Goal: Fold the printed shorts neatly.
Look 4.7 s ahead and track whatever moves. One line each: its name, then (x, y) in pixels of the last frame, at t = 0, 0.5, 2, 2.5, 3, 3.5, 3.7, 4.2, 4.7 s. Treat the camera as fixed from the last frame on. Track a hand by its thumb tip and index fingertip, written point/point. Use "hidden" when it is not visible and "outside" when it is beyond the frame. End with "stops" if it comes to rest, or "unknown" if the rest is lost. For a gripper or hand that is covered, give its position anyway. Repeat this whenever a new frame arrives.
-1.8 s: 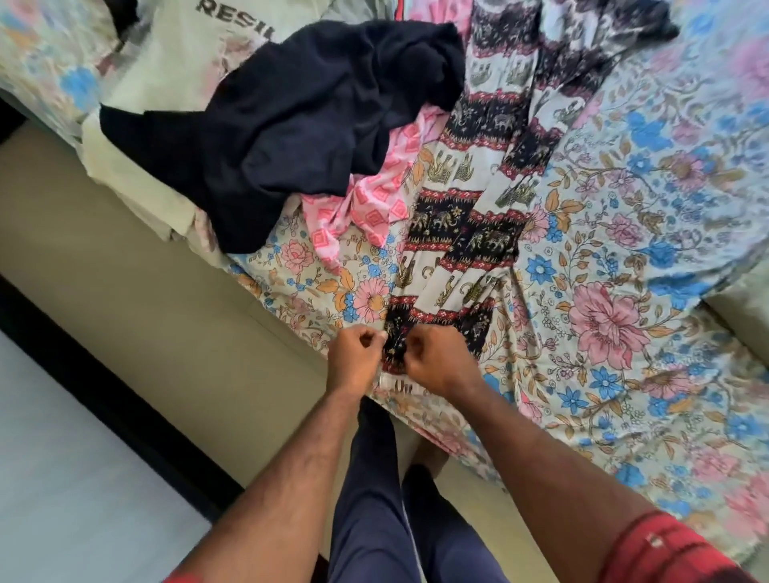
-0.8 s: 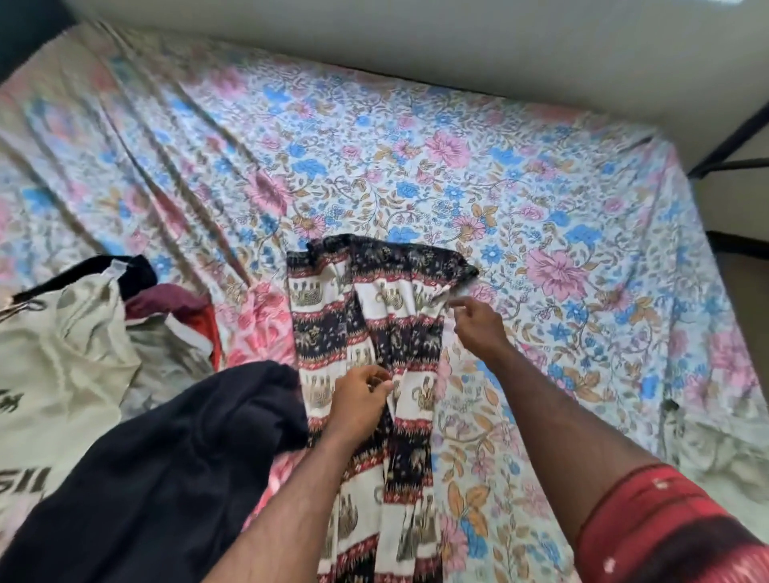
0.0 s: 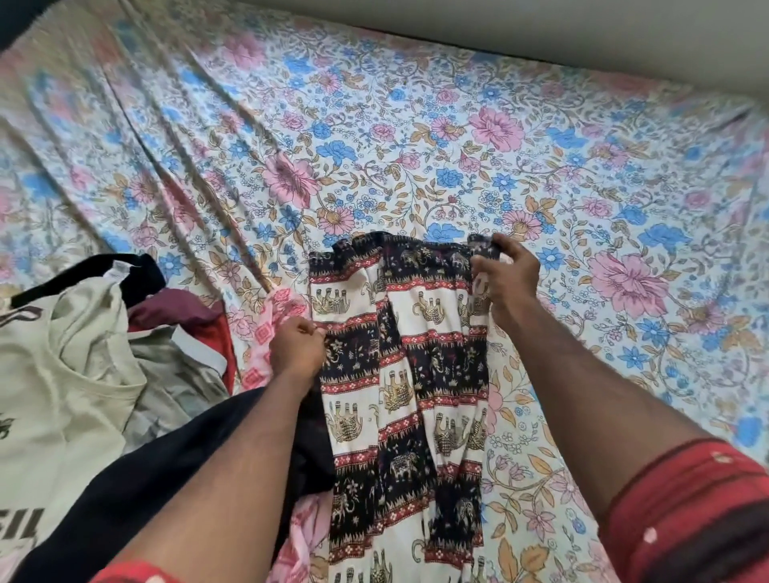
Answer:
elephant-print pants: (402, 427) (377, 451) (392, 459) (386, 446) (387, 455) stops
left hand: (312, 336)/(312, 333) (315, 379)/(304, 370) outside outside outside outside outside outside outside
right hand: (475, 267)/(494, 240) (270, 296)/(271, 256) outside outside outside outside outside outside outside

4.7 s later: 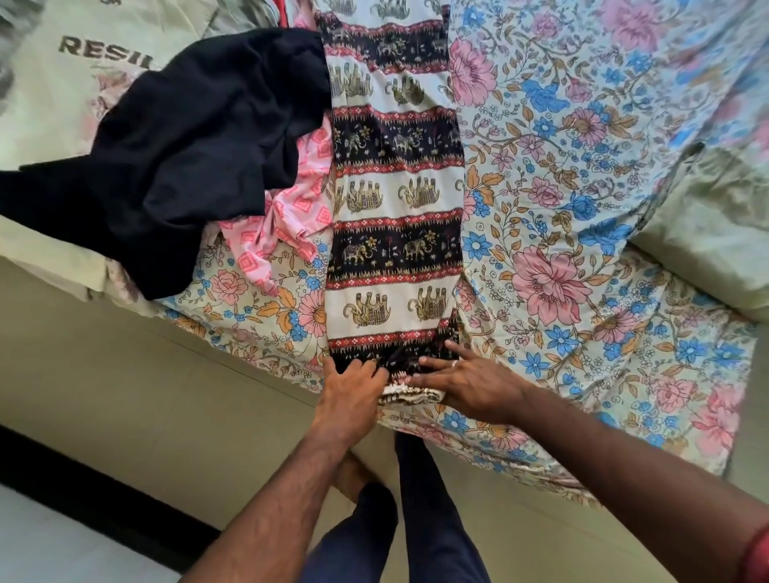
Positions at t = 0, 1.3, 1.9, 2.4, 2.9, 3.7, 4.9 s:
elephant-print pants: (395, 162) (398, 152) (399, 157) (395, 157) (397, 147) stops
left hand: (374, 400)/(381, 375) (343, 344)/(341, 295) (353, 368)/(358, 296) (341, 332)/(365, 316) (351, 221)/(351, 235) (343, 305)/(343, 272) (318, 299)/(318, 291)
right hand: (435, 396)/(405, 372) (458, 341)/(453, 286) (449, 347)/(430, 306) (458, 335)/(431, 314) (458, 226)/(451, 233) (472, 302)/(476, 291) (481, 281)/(485, 277)

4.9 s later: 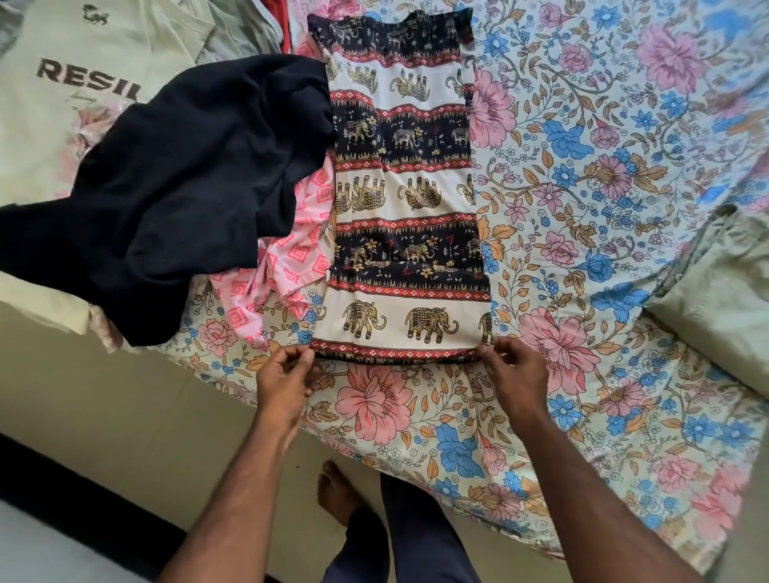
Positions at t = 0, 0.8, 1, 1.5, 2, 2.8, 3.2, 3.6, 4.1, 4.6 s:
elephant-print pants: (402, 192) (403, 194) (403, 193) (408, 218) (420, 272) (415, 250) (417, 255) (413, 254) (417, 245) (417, 245)
left hand: (310, 359)/(310, 351) (329, 383)/(309, 331) (350, 376)/(349, 313) (335, 378)/(367, 343) (359, 388)/(373, 384) (338, 253)/(336, 247) (365, 172)/(344, 174) (340, 129)/(334, 148) (361, 119)/(353, 133) (368, 153)/(367, 156)
right hand: (483, 348)/(488, 343) (476, 373)/(490, 319) (470, 360)/(474, 309) (504, 379)/(483, 344) (526, 389)/(514, 382) (495, 249)/(507, 241) (458, 155)/(480, 153) (459, 127)/(462, 134) (468, 116)/(476, 125) (461, 137)/(464, 125)

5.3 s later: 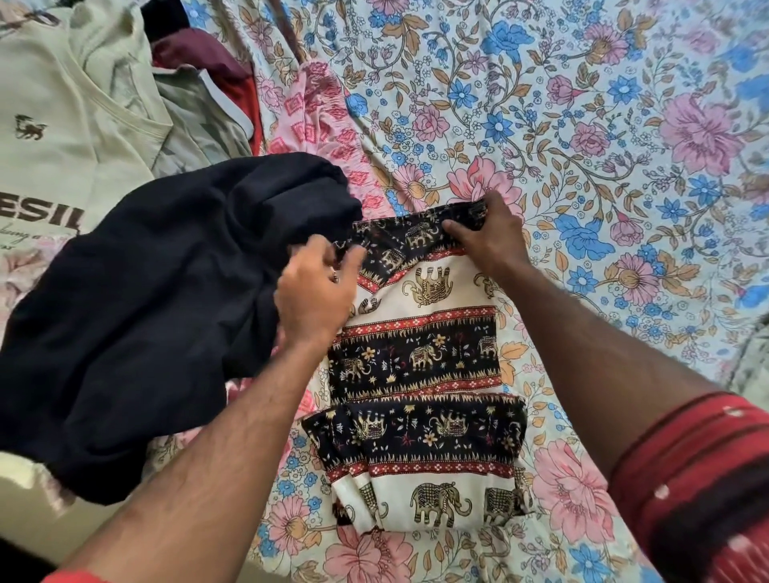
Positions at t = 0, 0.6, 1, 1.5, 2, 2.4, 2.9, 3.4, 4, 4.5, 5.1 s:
elephant-print pants: (415, 367) (414, 364) (413, 366) (413, 372) (414, 368) (414, 369) (413, 367) (413, 365) (412, 359) (420, 412) (411, 332)
left hand: (370, 258)/(341, 262) (323, 252)/(301, 252) (346, 441)/(328, 421) (381, 528)/(352, 538) (321, 527)/(324, 522) (358, 531)/(338, 518) (315, 523)/(318, 516) (342, 550)/(323, 519) (341, 519)/(350, 465) (341, 554)/(350, 561) (315, 300)/(301, 291)
right hand: (448, 223)/(473, 206) (472, 246)/(501, 207) (487, 420)/(495, 385) (493, 511)/(533, 458) (515, 518)/(516, 514) (515, 520)/(513, 511) (540, 513)/(531, 513) (512, 527)/(531, 485) (516, 494)/(499, 449) (535, 548)/(505, 501) (499, 286)/(530, 271)

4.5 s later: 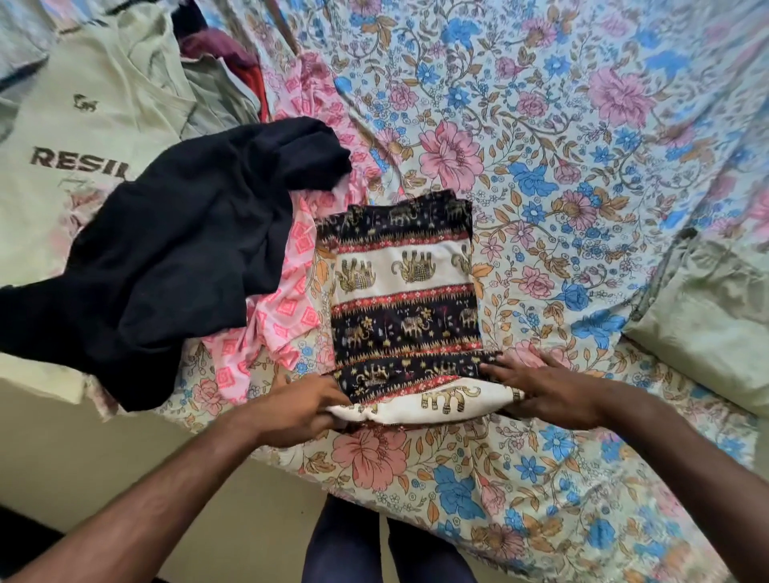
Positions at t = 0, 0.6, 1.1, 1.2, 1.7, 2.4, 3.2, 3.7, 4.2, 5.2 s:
elephant-print pants: (406, 315) (396, 268) (394, 274) (395, 274) (395, 271) (397, 284) (393, 290) (401, 301) (445, 330) (644, 342)
left hand: (347, 416)/(354, 421) (317, 224)/(305, 218) (362, 276)/(319, 277) (361, 288)/(334, 296) (360, 321)/(354, 314) (298, 343)/(297, 342) (347, 270)/(311, 275) (321, 292)/(314, 315) (339, 342)/(378, 375) outside/(752, 284)
right hand: (502, 403)/(479, 379) (461, 203)/(488, 202) (437, 232)/(449, 239) (448, 235)/(476, 232) (463, 310)/(469, 305) (507, 323)/(511, 316) (434, 238)/(461, 247) (448, 262)/(458, 260) (502, 284)/(506, 265) outside

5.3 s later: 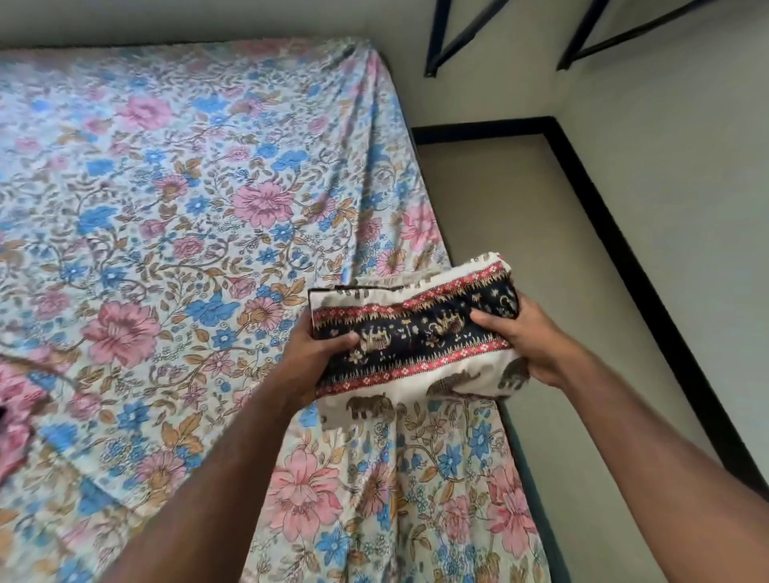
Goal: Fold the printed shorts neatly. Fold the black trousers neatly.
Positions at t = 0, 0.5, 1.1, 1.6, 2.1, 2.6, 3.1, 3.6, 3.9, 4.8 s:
elephant-print pants: (415, 340) (397, 336) (399, 323) stops
left hand: (356, 341)/(340, 314) (343, 342)/(323, 319) (130, 414)/(129, 418) outside outside outside outside outside unknown
right hand: (471, 317)/(479, 299) (441, 323)/(445, 306) (224, 380)/(226, 370) outside outside outside outside outside outside unknown

